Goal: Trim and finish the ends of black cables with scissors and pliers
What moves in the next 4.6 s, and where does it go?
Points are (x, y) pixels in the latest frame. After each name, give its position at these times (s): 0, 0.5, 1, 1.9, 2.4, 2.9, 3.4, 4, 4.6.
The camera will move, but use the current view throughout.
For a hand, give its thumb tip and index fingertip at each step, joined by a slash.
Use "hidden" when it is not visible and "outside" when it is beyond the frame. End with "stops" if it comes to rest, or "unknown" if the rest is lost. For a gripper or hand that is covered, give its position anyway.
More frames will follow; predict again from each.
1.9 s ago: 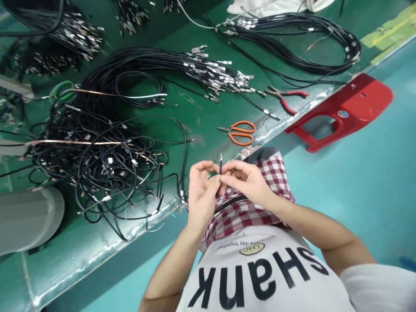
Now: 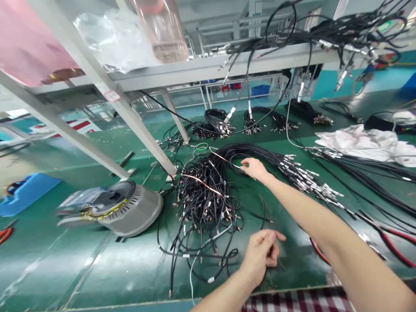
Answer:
black cable: (273, 238) (273, 241) (275, 241) (273, 237) (293, 277) outside outside (328, 311) (323, 292)
copper foil tape strip with white backing: (229, 162) (235, 167) (236, 160) (304, 200) (381, 246) (399, 281) (387, 302) outside (332, 299)
left hand: (273, 231)/(282, 238) (277, 240)/(286, 250) (283, 245)/(288, 254) (280, 239)/(283, 244) (316, 283)/(304, 267) outside outside outside (346, 309)/(333, 293)
right hand: (241, 168)/(242, 165) (238, 159)/(240, 160) (239, 163)/(239, 163) (334, 220)/(324, 212) (335, 284)/(334, 285) outside outside outside outside

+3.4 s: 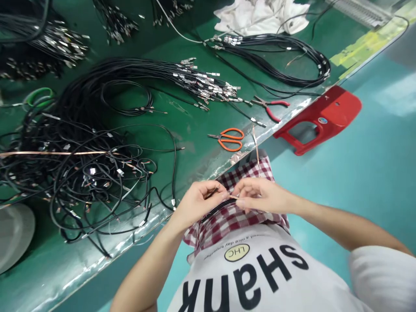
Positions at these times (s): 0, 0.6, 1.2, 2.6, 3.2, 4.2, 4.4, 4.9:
black cable: (213, 192) (211, 191) (203, 183) (200, 179) (201, 180) (204, 182) stops
copper foil tape strip with white backing: (257, 158) (253, 169) (222, 180) (228, 185) (213, 177) stops
left hand: (230, 194)/(226, 201) (223, 192)/(221, 197) (215, 184)/(215, 178) (202, 181)/(211, 183) (202, 184)/(203, 172) (206, 187)/(204, 176) (208, 189)/(201, 177) (208, 189)/(205, 179)
right hand: (238, 206)/(237, 200) (236, 199)/(235, 199) (230, 195)/(228, 192) (224, 188)/(224, 189) (208, 181)/(207, 184) stops

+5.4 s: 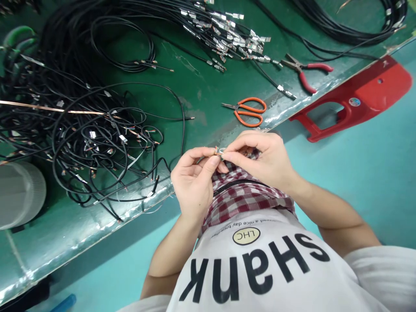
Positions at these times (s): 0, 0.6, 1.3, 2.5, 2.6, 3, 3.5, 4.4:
black cable: (217, 153) (215, 152) (210, 151) (209, 152) (210, 152) (212, 154) (212, 153) (206, 151)
copper foil tape strip with white backing: (222, 153) (220, 150) (215, 146) (211, 146) (212, 146) (213, 149) (212, 146) (206, 144)
left hand: (221, 158)/(214, 153) (216, 153)/(215, 153) (216, 156)/(210, 159) (209, 153)/(212, 160) (210, 154)/(214, 160) (217, 158)/(211, 155) (215, 157)/(208, 157) (207, 155)/(212, 161)
right hand: (224, 155)/(226, 158) (224, 155)/(223, 157) (219, 150)/(219, 152) (209, 151)/(214, 151) (211, 151)/(214, 151) (216, 154)/(216, 152) (215, 151)/(216, 151) (213, 149)/(209, 149)

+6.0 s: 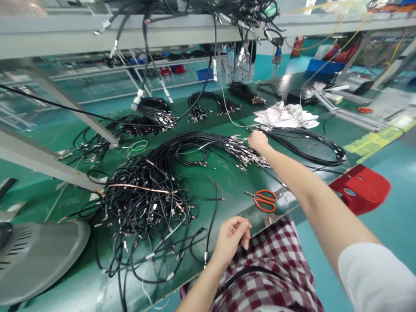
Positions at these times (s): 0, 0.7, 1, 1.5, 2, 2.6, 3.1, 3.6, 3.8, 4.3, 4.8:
orange-handled scissors: (263, 199) (263, 200) (277, 211) (278, 217) (278, 247) (278, 245) (275, 245) (280, 248) (281, 247) (278, 247) (282, 248)
black cable: (242, 224) (254, 228) (257, 231) (266, 235) (257, 232) (260, 234) (258, 233) (259, 235) (261, 235) (260, 236) (254, 233)
copper foil tape strip with white backing: (211, 144) (204, 150) stops
left hand: (249, 221)/(250, 227) (257, 229)/(258, 228) (261, 234)/(256, 233) (268, 241)/(263, 237) (261, 235)/(259, 234) (264, 236)/(261, 239) (262, 237)/(260, 240) (265, 239)/(260, 239) (266, 240)/(261, 240) (263, 241)/(261, 241) (258, 237)/(257, 235)
right hand: (246, 139)/(249, 138) (274, 205)/(268, 199) (271, 226)/(271, 219) (273, 234)/(275, 223) (275, 271)/(286, 250) (275, 265)/(282, 255) (269, 261)/(285, 248) (277, 268)/(284, 257) (278, 267)/(283, 260) (271, 265)/(288, 251) (277, 265)/(291, 253)

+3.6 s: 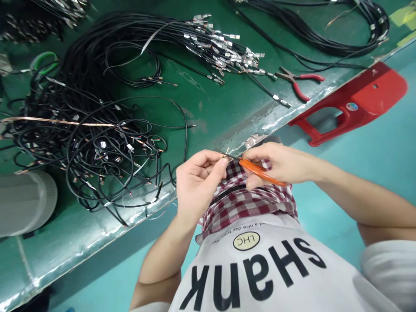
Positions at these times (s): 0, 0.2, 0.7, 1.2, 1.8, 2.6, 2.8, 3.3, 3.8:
left hand: (230, 160)/(226, 161) (232, 162)/(228, 162) (230, 163)/(227, 163) (222, 159)/(223, 158) (222, 159)/(228, 166) (222, 158)/(226, 162) (228, 159)/(227, 163) (230, 160)/(225, 162) (220, 159)/(218, 157)
right hand: (244, 188)/(257, 176) (243, 188)/(254, 179) (238, 185)/(262, 169) (247, 185)/(267, 171) (237, 187)/(254, 172) (246, 180)/(261, 169) (243, 184)/(254, 175) (238, 182)/(253, 175) (245, 176)/(266, 171)

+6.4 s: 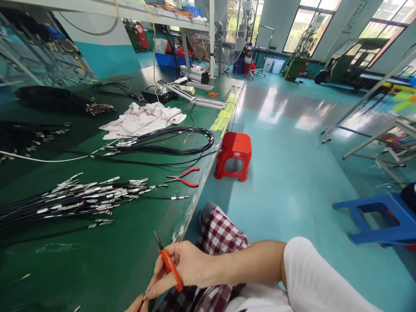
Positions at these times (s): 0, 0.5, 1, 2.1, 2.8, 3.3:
orange-handled scissors: (168, 263) (158, 279) (170, 289) (170, 297) (173, 302) (173, 302)
black cable: (144, 298) outside outside outside outside outside
right hand: (152, 309)/(158, 275) outside/(147, 291) outside/(171, 288) (165, 305)/(180, 286) (173, 296)/(185, 291) (169, 303)/(187, 284)

